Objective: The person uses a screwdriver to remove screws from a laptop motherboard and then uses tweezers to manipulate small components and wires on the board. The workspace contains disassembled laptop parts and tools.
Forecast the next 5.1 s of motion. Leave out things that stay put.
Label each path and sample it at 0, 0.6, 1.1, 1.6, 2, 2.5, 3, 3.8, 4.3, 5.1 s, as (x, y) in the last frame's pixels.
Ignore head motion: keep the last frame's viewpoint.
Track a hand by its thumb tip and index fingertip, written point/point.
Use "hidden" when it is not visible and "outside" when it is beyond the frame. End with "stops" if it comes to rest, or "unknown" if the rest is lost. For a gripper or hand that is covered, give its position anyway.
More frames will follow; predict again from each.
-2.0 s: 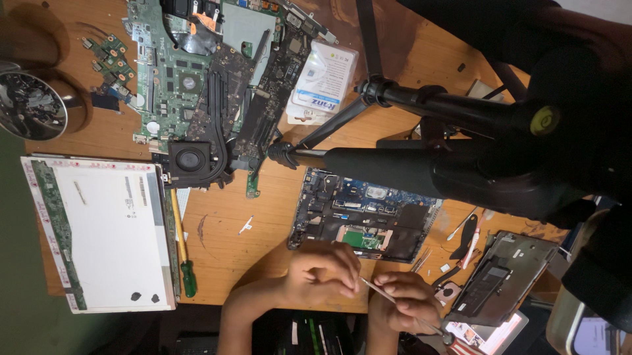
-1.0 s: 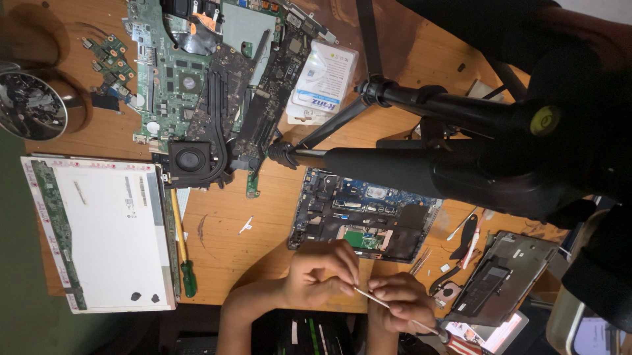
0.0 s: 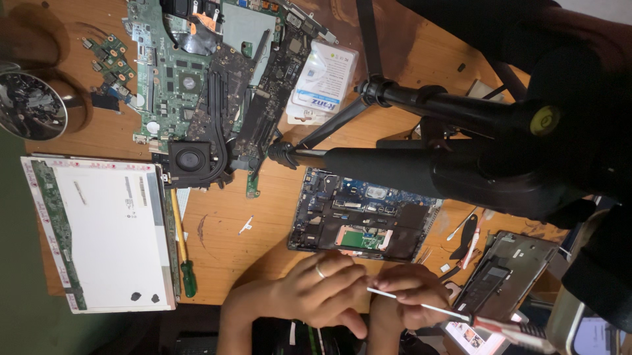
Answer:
screwdriver with red, white and black handle: (464, 318) (454, 284) (450, 285) (474, 281) (468, 288) (474, 284) (466, 278) (462, 282) (462, 278) (460, 288)
left hand: (364, 337)/(352, 280) (384, 247)/(372, 229) (360, 232)/(365, 222) (358, 234)/(371, 222) (358, 232)/(372, 219) (359, 232)/(372, 220) (358, 233)/(372, 220) (453, 266)/(461, 273) (450, 262)/(455, 267) (441, 269)/(449, 272)
right hand: (422, 313)/(404, 293) (423, 270)/(418, 259) (423, 273)/(416, 259) (446, 272)/(437, 261) (432, 272)/(422, 268) (442, 264)/(435, 259) (435, 256)/(434, 254) (438, 253)/(445, 256) (442, 254)/(450, 258) (446, 255)/(449, 265)

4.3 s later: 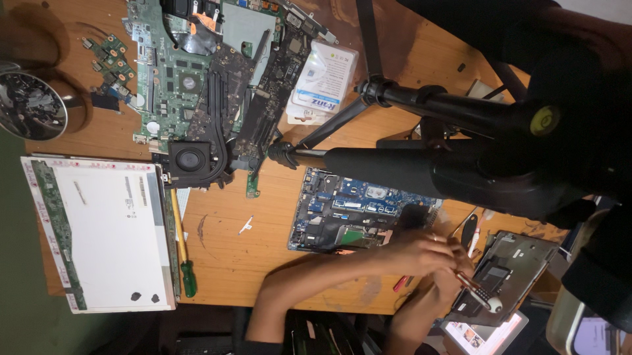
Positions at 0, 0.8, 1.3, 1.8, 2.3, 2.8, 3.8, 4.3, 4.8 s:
screwdriver with red, white and black handle: (462, 278) (460, 288) (494, 312) (519, 337) (513, 339) (502, 313) (464, 287) (479, 298) (474, 301)
left hand: (450, 262)/(455, 267) (440, 269)/(449, 272) (441, 259)/(450, 257) (428, 253)/(438, 246) (425, 267)/(434, 256) (430, 264)/(430, 256) (427, 253)/(429, 253) (423, 256)/(427, 256) (417, 258)/(429, 247)
right hand: (442, 254)/(450, 258) (446, 255)/(449, 265) (440, 246)/(446, 251) (446, 243)/(450, 253) (447, 245)/(451, 252) (480, 281)/(475, 281) (460, 283)/(456, 275) (465, 281)/(458, 280) (438, 268)/(441, 259)

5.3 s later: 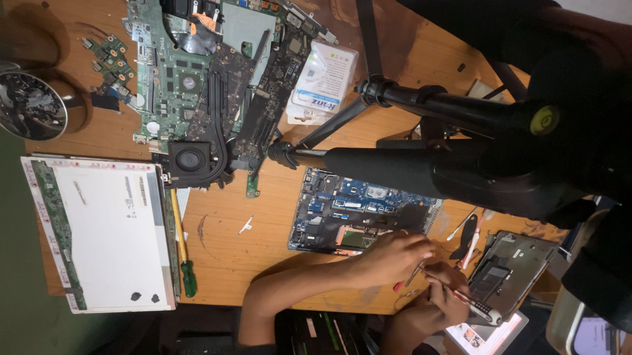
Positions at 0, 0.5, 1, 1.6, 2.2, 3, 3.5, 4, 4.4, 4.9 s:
screwdriver with red, white and black handle: (460, 296) (456, 297) (447, 305) (451, 305) (449, 299) (444, 307) (447, 315) (444, 313) (502, 327) (479, 325)
left hand: (419, 257)/(432, 247) (427, 277)/(437, 269) (439, 300)/(443, 296) (440, 288)/(442, 289) (431, 280)/(436, 289) (426, 285)/(433, 293) (423, 282)/(429, 290) (420, 280)/(430, 290) (408, 276)/(417, 259) (430, 270)/(431, 260)
right hand: (423, 262)/(429, 262) (426, 263)/(435, 268) (438, 282)/(447, 284) (433, 273)/(442, 276) (430, 268)/(435, 276) (431, 275)/(439, 283) (435, 300)/(436, 299) (425, 270)/(431, 280) (437, 260)/(448, 271) (493, 306)/(483, 302)

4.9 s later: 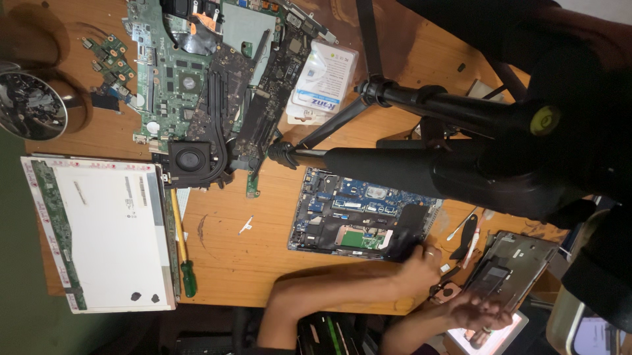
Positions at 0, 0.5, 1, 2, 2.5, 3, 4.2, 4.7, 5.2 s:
screwdriver with red, white and black handle: (479, 325) (437, 315) (395, 310) (389, 300) (399, 286) (391, 281) (366, 263) (369, 269) (368, 275)
left hand: (430, 270)/(431, 261) (380, 265)/(383, 267) (331, 259)/(335, 264) (322, 262)/(325, 261) (321, 259)/(329, 255) (309, 237)/(312, 232) (355, 247)/(351, 243) (347, 238)/(355, 244) (351, 241)/(351, 249)
right hand: (493, 307)/(483, 303) (425, 297)/(419, 287) (372, 297)/(362, 280) (352, 273)/(351, 272) (368, 282)/(357, 268) (360, 253)/(357, 247) (346, 238)/(355, 236) (361, 265)/(364, 254) (354, 277)/(357, 263)

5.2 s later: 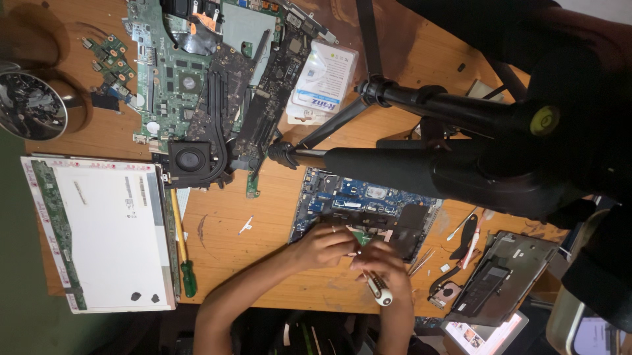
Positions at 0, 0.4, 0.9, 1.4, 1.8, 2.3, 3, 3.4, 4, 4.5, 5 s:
screwdriver with red, white and black handle: (368, 275) (365, 272) (367, 277) (361, 278) (361, 278) (420, 330) (467, 308) (470, 319) stops
left hand: (352, 240)/(351, 248) (357, 246)/(352, 248) (355, 246)/(350, 248) (357, 249)/(352, 249) (357, 249)/(351, 248) (345, 268)/(339, 241) (305, 223)/(307, 220) (409, 294)/(411, 287) (401, 313)/(407, 306) (382, 309)/(390, 305) (368, 299)/(377, 294)
right hand: (354, 277)/(358, 263) (348, 278)/(362, 263) (353, 278)/(355, 267) (347, 270)/(345, 262) (349, 268)/(346, 260) (424, 337)/(416, 318) (443, 291)/(456, 286) (432, 293)/(445, 294) (441, 297)/(459, 315) (455, 292)/(466, 291) (479, 324)/(482, 321)

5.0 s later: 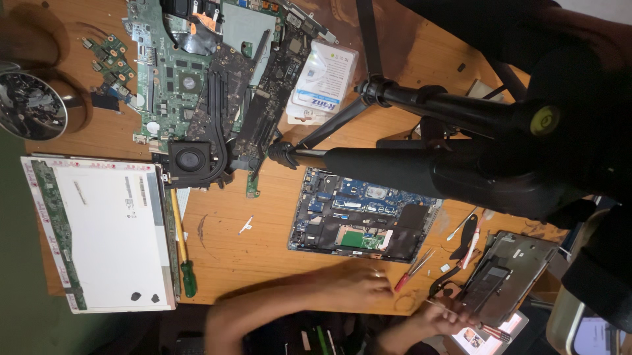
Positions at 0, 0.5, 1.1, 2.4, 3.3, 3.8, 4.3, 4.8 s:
screwdriver with red, white and black handle: (469, 321) (449, 300) (415, 310) (405, 303) (413, 303) (399, 281) (374, 224) (372, 219)
left hand: (367, 299)/(376, 294) (341, 275)/(352, 268) (343, 256)/(350, 256) (345, 261)/(349, 257) (343, 255)/(351, 252) (305, 204)/(308, 187) (309, 202)/(307, 181) (308, 203)/(307, 181)
right hand: (478, 324)/(481, 321) (442, 303)/(427, 302) (396, 301)/(394, 293) (383, 293)/(389, 284) (394, 288)/(398, 282) (368, 256)/(371, 253) (361, 218)/(352, 208) (365, 216)/(350, 206)

